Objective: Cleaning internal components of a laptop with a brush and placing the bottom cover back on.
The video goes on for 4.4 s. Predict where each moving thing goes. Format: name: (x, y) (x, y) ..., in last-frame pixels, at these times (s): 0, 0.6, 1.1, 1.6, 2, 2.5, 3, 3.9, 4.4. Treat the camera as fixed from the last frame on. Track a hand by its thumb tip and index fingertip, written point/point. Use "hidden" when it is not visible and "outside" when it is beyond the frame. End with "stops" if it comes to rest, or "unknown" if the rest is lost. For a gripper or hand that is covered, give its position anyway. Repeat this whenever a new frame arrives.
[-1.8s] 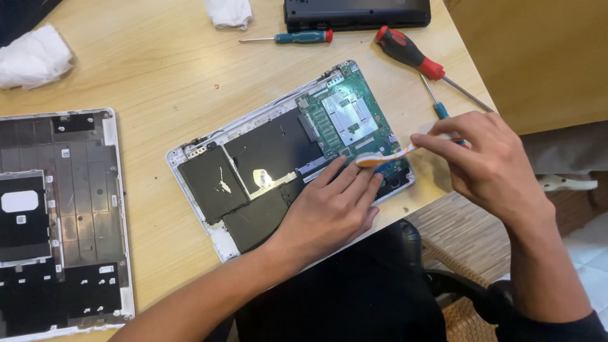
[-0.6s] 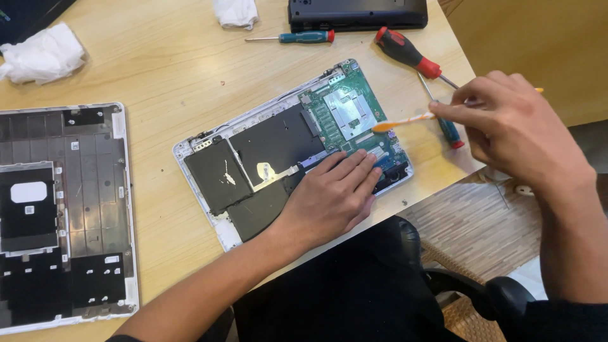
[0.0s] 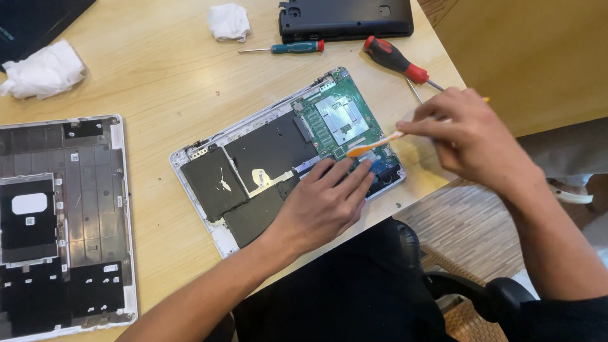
orange and white toothbrush: (418, 128) (430, 120) (429, 126) (452, 132) (408, 161) (385, 156) (386, 156) (384, 144) (383, 145)
left hand: (364, 199)/(371, 175) (357, 197)/(370, 179) (360, 200)/(370, 182) (352, 185)/(363, 157) (354, 182)/(357, 152) (352, 184)/(356, 152) (349, 181)/(356, 153) stops
right hand: (436, 130)/(398, 128) (435, 128)/(415, 116) (430, 135)/(412, 121) (461, 135)/(443, 128) (384, 154)/(380, 144) (373, 152)/(362, 144) (372, 150)/(368, 146) (368, 145)/(365, 143) (368, 143)/(364, 140)

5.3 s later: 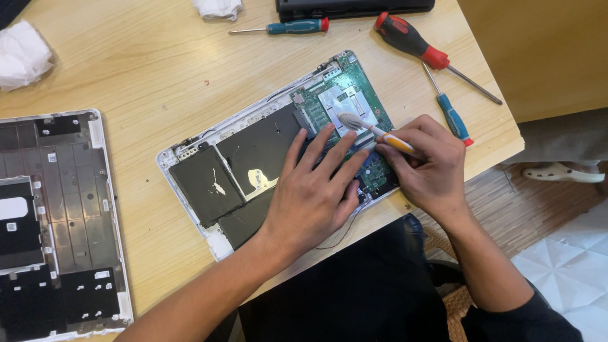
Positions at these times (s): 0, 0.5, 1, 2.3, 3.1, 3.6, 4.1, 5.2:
orange and white toothbrush: (397, 143) (397, 144) (394, 146) (374, 139) (365, 138) (366, 136) (451, 177) (436, 188)
left hand: (356, 179)/(366, 152) (357, 180)/(359, 149) (355, 178)/(350, 160) (353, 177)/(353, 153) (349, 176)/(351, 150) (349, 173)/(348, 148) (359, 184)/(359, 139) (369, 204)/(365, 137)
right hand: (379, 140)/(381, 138) (373, 147)/(377, 137) (373, 146)/(378, 137) (379, 145)/(372, 132) (378, 139)/(376, 134) (370, 136)/(360, 126) (445, 186)/(462, 149) (435, 201)/(429, 174)

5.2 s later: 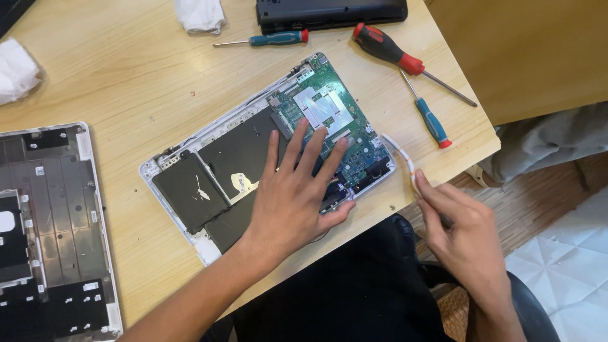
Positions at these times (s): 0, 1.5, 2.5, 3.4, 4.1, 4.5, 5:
orange and white toothbrush: (418, 188) (414, 187) (418, 188) (423, 218) (433, 204) (428, 215) (405, 218)
right hand: (417, 200)/(411, 174) (412, 197)/(413, 180) (422, 201)/(416, 177) (416, 222)/(411, 201) (433, 204)/(425, 186) (431, 211)/(424, 197) (411, 224)/(406, 204)

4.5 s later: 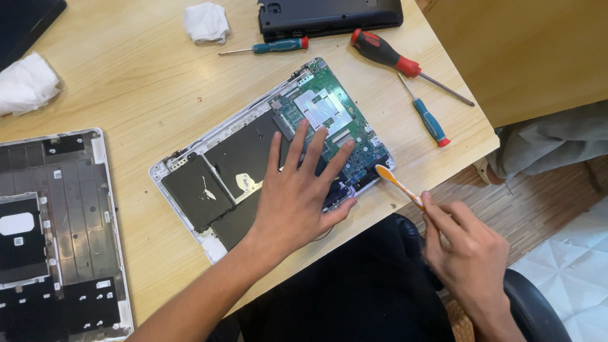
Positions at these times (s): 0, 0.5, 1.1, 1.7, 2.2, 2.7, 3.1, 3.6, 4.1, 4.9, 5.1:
orange and white toothbrush: (427, 211) (405, 214) (416, 209) (425, 199) (415, 202) (417, 203) (446, 199) (436, 186) (422, 188) (411, 185) (410, 185)
left hand: (356, 200)/(352, 141) (356, 201)/(353, 142) (359, 199)/(353, 141) (358, 198)/(353, 141) (356, 196)/(349, 140) (355, 198)/(346, 141) (356, 196)/(347, 139) (355, 197)/(356, 145) (355, 196)/(354, 144) (357, 216)/(350, 146) (353, 213)/(350, 147)
right hand: (430, 207)/(423, 193) (411, 220)/(405, 201) (419, 211)/(415, 195) (427, 203)/(423, 184) (417, 212)/(415, 191) (416, 214)/(415, 192) (445, 214)/(441, 192) (437, 193)/(432, 181) (425, 197)/(422, 178) (414, 198)/(416, 183) (412, 198)/(417, 184)

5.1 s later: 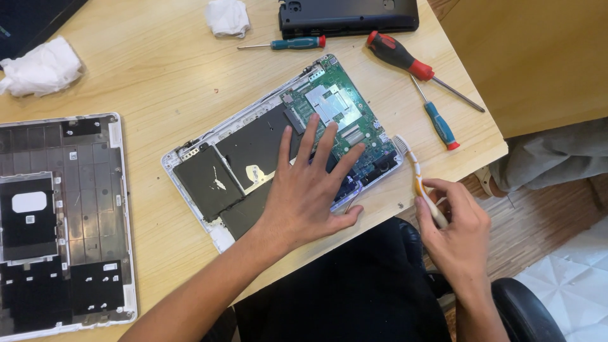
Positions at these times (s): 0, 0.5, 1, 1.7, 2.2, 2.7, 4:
orange and white toothbrush: (419, 185) (426, 173) (415, 161) (411, 130) (416, 159) (414, 131) (414, 131)
left hand: (362, 210)/(363, 144) (357, 197)/(362, 143) (361, 198)/(362, 138) (336, 230)/(342, 171) (345, 222)/(337, 147) (335, 212)/(334, 163) (326, 207)/(330, 165)
right hand: (420, 198)/(425, 184) (425, 198)/(431, 171) (426, 192)/(419, 161) (411, 159)/(414, 136) (385, 103)/(385, 103) (355, 188)/(359, 190) (349, 197)/(350, 194)

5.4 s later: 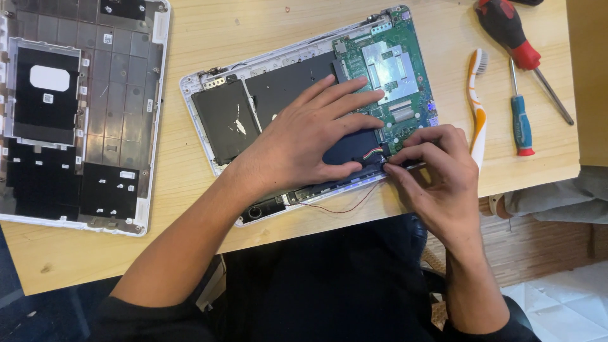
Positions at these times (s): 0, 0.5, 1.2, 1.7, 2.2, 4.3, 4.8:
large red and black screwdriver: (525, 56) (525, 56) (582, 37) (505, 134) (487, 139) (444, 164) (444, 167)
left hand: (361, 170)/(379, 126) (359, 170)/(382, 144) (380, 193)/(387, 169) (380, 182)/(392, 153) (374, 176)/(384, 155) (431, 184)/(446, 155) (419, 181)/(439, 161)
right hand: (386, 162)/(394, 160) (559, 129)/(568, 132) (601, 93)/(594, 81) (429, 167)/(446, 157) (421, 154)/(433, 149) (401, 182)/(416, 173) (521, 176)/(496, 133)

